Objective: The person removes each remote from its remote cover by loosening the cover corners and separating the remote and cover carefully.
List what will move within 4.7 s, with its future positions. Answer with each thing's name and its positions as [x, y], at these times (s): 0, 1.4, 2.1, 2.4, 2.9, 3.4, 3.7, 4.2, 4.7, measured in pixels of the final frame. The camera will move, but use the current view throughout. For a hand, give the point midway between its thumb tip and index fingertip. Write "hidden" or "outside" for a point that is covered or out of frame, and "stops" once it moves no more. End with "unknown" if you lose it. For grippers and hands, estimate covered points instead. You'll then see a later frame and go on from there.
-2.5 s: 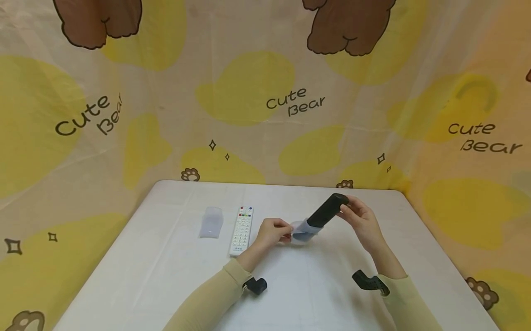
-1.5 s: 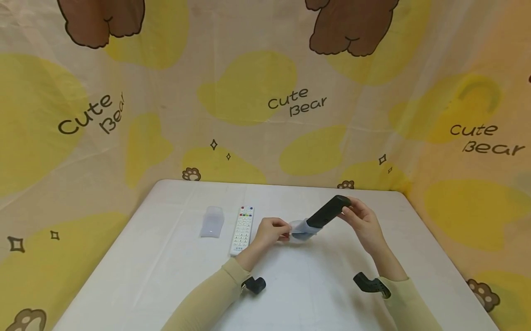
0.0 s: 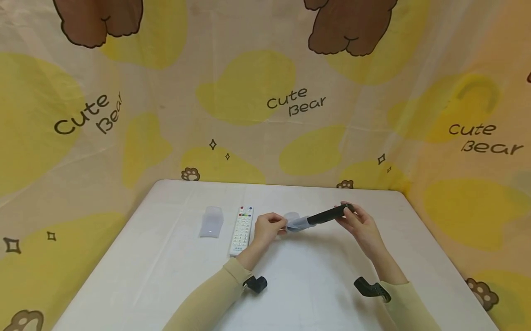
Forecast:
translucent remote cover: [296, 222] [297, 215] stops
right hand: [340, 208] [342, 222] stops

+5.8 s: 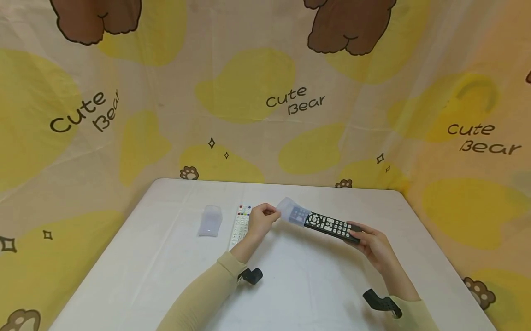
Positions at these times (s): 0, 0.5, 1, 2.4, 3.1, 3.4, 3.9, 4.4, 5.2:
right hand: [345, 228] [346, 229] [348, 229] [349, 229] [350, 230] [349, 230] [350, 230] [355, 232] [351, 234]

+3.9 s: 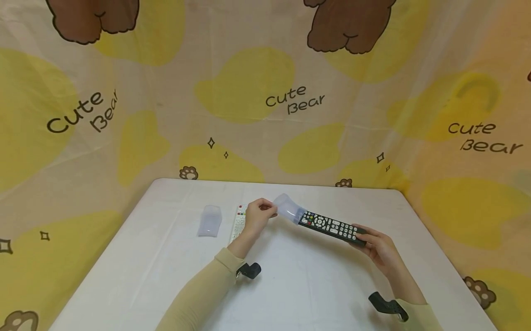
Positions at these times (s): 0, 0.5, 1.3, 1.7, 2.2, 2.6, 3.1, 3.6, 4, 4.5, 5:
black remote control: [331, 227] [335, 229] [334, 227] [333, 227] [334, 229] [332, 231] [333, 235] [331, 237] [328, 236] [326, 236] hidden
translucent remote cover: [288, 209] [284, 208] [285, 217] [287, 220] [287, 222] [288, 223] [291, 226] stops
left hand: [272, 208] [269, 206] [269, 212] [272, 213] [273, 214] [274, 214] [279, 217] [281, 218] stops
right hand: [350, 230] [356, 232] [352, 234] [350, 234] [351, 238] [346, 244] [343, 252] [340, 253] [336, 256] [335, 255] unknown

